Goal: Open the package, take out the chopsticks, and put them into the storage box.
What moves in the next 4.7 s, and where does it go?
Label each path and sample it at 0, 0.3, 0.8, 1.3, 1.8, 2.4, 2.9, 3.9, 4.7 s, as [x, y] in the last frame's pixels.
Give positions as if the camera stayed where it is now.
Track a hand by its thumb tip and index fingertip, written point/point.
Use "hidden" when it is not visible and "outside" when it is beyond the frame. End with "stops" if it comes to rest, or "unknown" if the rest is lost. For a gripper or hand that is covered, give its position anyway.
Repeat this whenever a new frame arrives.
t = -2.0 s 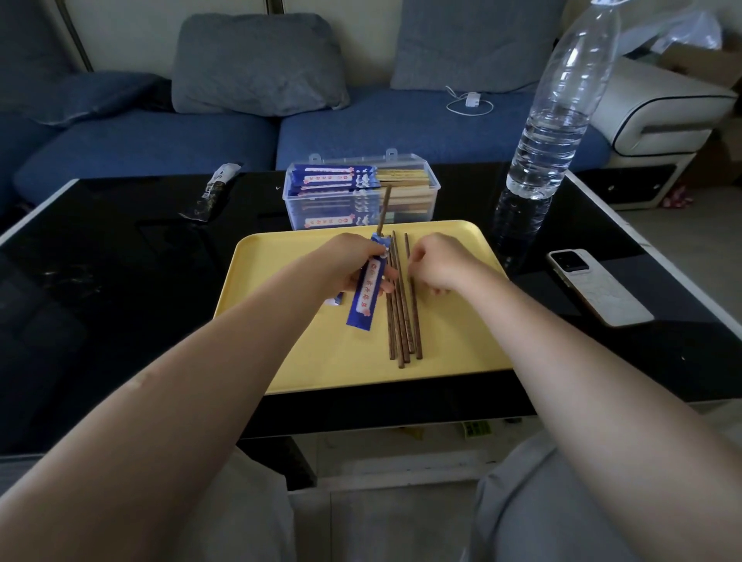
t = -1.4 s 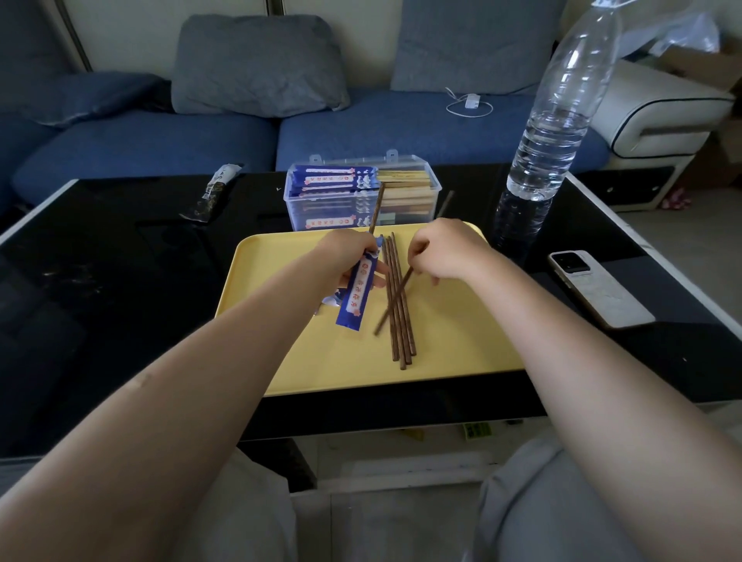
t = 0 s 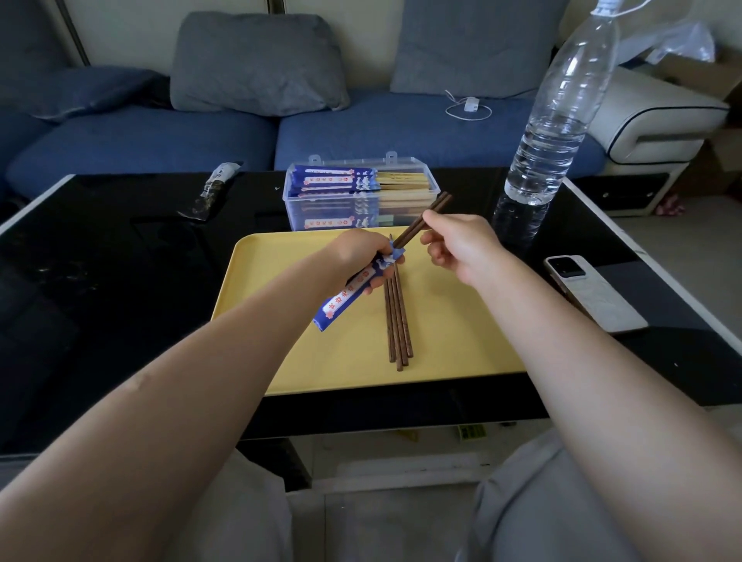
blue paper chopstick sleeve: [355, 289] [352, 261] [341, 170] [338, 184] stops
blue paper chopstick sleeve: [340, 295] [340, 295] [340, 295] [340, 295] [340, 295] [356, 263] [367, 238] [347, 272] [314, 256]
brown wooden chopstick: [388, 251] [390, 225] [378, 168] [374, 181] [375, 178] [375, 178] [375, 178] hidden hidden
brown wooden chopstick: [392, 253] [394, 226] [381, 171] [376, 183] [377, 181] [377, 181] [377, 181] hidden hidden
brown wooden chopstick: [402, 298] [402, 298] [402, 298] [402, 298] [402, 298] [402, 298] [402, 298] [416, 290] [436, 181]
left hand: [388, 251]/[392, 264] [383, 225]/[386, 228] [345, 200]/[336, 159] [355, 219]/[340, 176] [347, 260]/[341, 261] [356, 243]/[359, 250] [380, 250]/[365, 234] [364, 272]/[336, 276] [337, 257]/[341, 246]
right hand: [426, 217]/[421, 226] [425, 188]/[418, 201] [431, 154]/[433, 159] [411, 182]/[408, 182] [391, 237]/[401, 255] [353, 286]/[356, 254] [383, 231]/[379, 237] [400, 274]/[412, 280] [429, 186]/[419, 196]

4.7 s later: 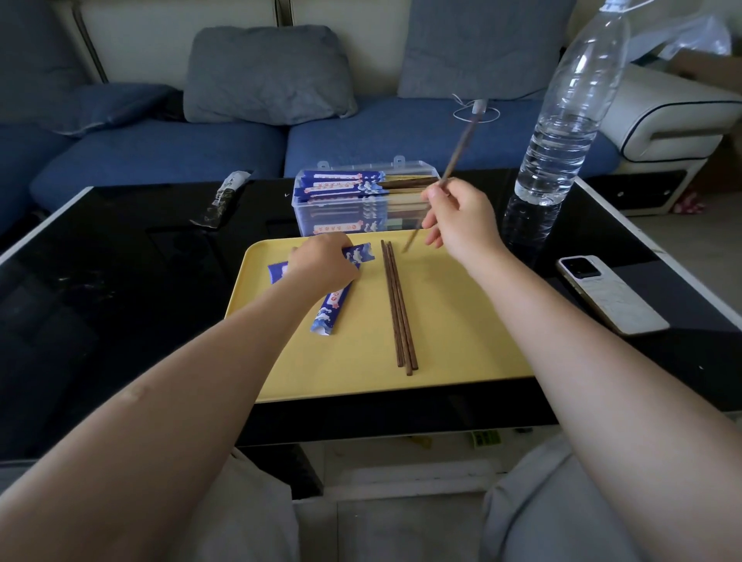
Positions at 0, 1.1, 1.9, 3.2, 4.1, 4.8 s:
blue paper chopstick sleeve: [323, 262] [361, 253] [336, 291] [329, 260] [351, 282] [352, 269]
brown wooden chopstick: [444, 183] [392, 232] [364, 262] [361, 247] [389, 246] [381, 251]
brown wooden chopstick: [403, 306] [403, 306] [410, 308] [459, 195] [422, 220] [385, 253]
left hand: [346, 262]/[349, 251] [380, 257]/[378, 252] [372, 253]/[362, 262] [367, 242]/[365, 248] [394, 244]/[389, 255] [389, 252]/[384, 265]
right hand: [437, 188]/[427, 199] [408, 197]/[403, 221] [398, 295]/[405, 251] [448, 195]/[435, 199] [424, 208]/[418, 218] [442, 212]/[438, 222]

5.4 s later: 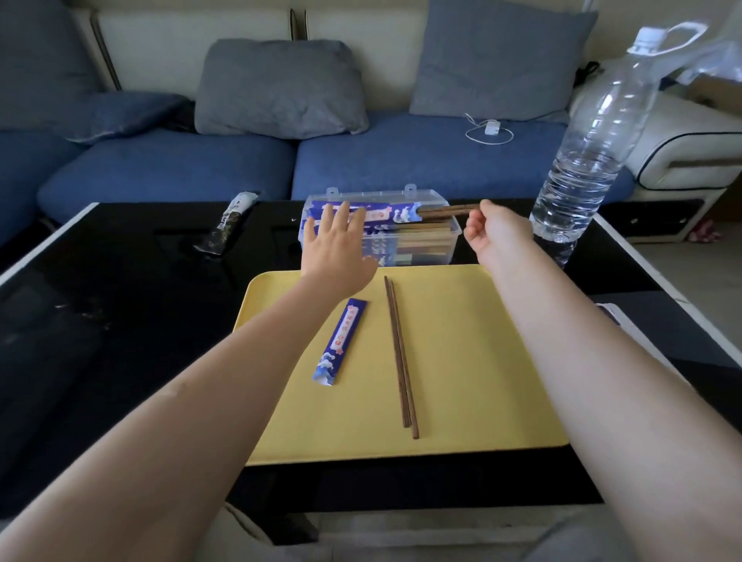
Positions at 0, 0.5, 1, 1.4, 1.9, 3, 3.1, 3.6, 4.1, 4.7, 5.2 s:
blue paper chopstick sleeve: [369, 214] [349, 224] [346, 232] stops
blue paper chopstick sleeve: [341, 341] [341, 341] [341, 341] [341, 341] [343, 340] [363, 331] [367, 334] [364, 338] [358, 307] [365, 317] [363, 318]
brown wooden chopstick: [415, 212] [392, 225] [392, 229] [392, 229] hidden hidden hidden hidden hidden hidden hidden
brown wooden chopstick: [417, 216] [394, 228] [395, 231] [395, 231] hidden hidden hidden hidden hidden hidden hidden
brown wooden chopstick: [402, 356] [402, 356] [402, 356] [402, 356] [409, 358] [428, 357] [432, 359] [422, 313] [476, 234] [439, 259] [358, 276]
brown wooden chopstick: [397, 350] [397, 350] [397, 350] [397, 350] [397, 350] [420, 357] [422, 358] [414, 357] stops
left hand: [373, 253]/[359, 205] [356, 271]/[342, 218] [348, 280]/[338, 225] [341, 288]/[331, 286] [348, 346]/[335, 328] [330, 324]/[321, 317] [336, 323]/[340, 291] [362, 344]/[365, 323] [375, 320]/[361, 321] [400, 317]/[390, 319] [370, 285]/[372, 293]
right hand: [477, 207]/[477, 210] [462, 230]/[456, 210] [450, 253]/[457, 206] [434, 259]/[436, 266] [404, 346]/[416, 353] [414, 348]/[428, 347] [416, 346]/[425, 344] [432, 302]/[420, 312] [458, 239]/[437, 258] [431, 257]/[414, 275] [432, 339]/[410, 333]

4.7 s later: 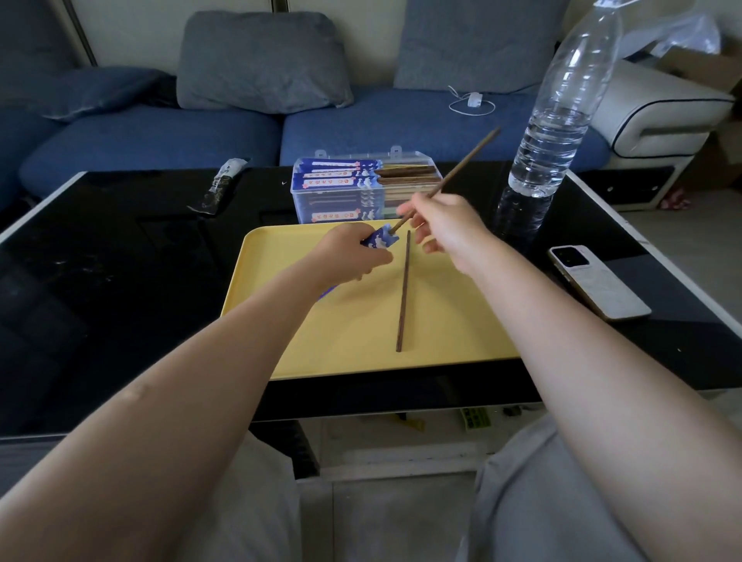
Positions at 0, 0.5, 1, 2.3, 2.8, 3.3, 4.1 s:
blue paper chopstick sleeve: [357, 260] [356, 261] [318, 237] [355, 258] [333, 177] [336, 178] [343, 182]
brown wooden chopstick: [424, 199] [350, 217] [336, 217] [378, 236] [380, 165] [376, 173] [380, 179]
brown wooden chopstick: [403, 292] [403, 292] [414, 265] [381, 238] [382, 167] [378, 175] [382, 182]
left hand: [390, 252]/[380, 255] [361, 223]/[364, 231] [330, 221]/[333, 234] [362, 235]/[370, 252] [354, 167]/[353, 153] [361, 191]/[345, 163] [323, 163]/[303, 170]
right hand: [416, 195]/[402, 214] [419, 277]/[400, 274] [407, 273]/[414, 268] [401, 204]/[397, 220] [432, 151]/[427, 160] [441, 146]/[443, 148] [427, 145]/[427, 163]

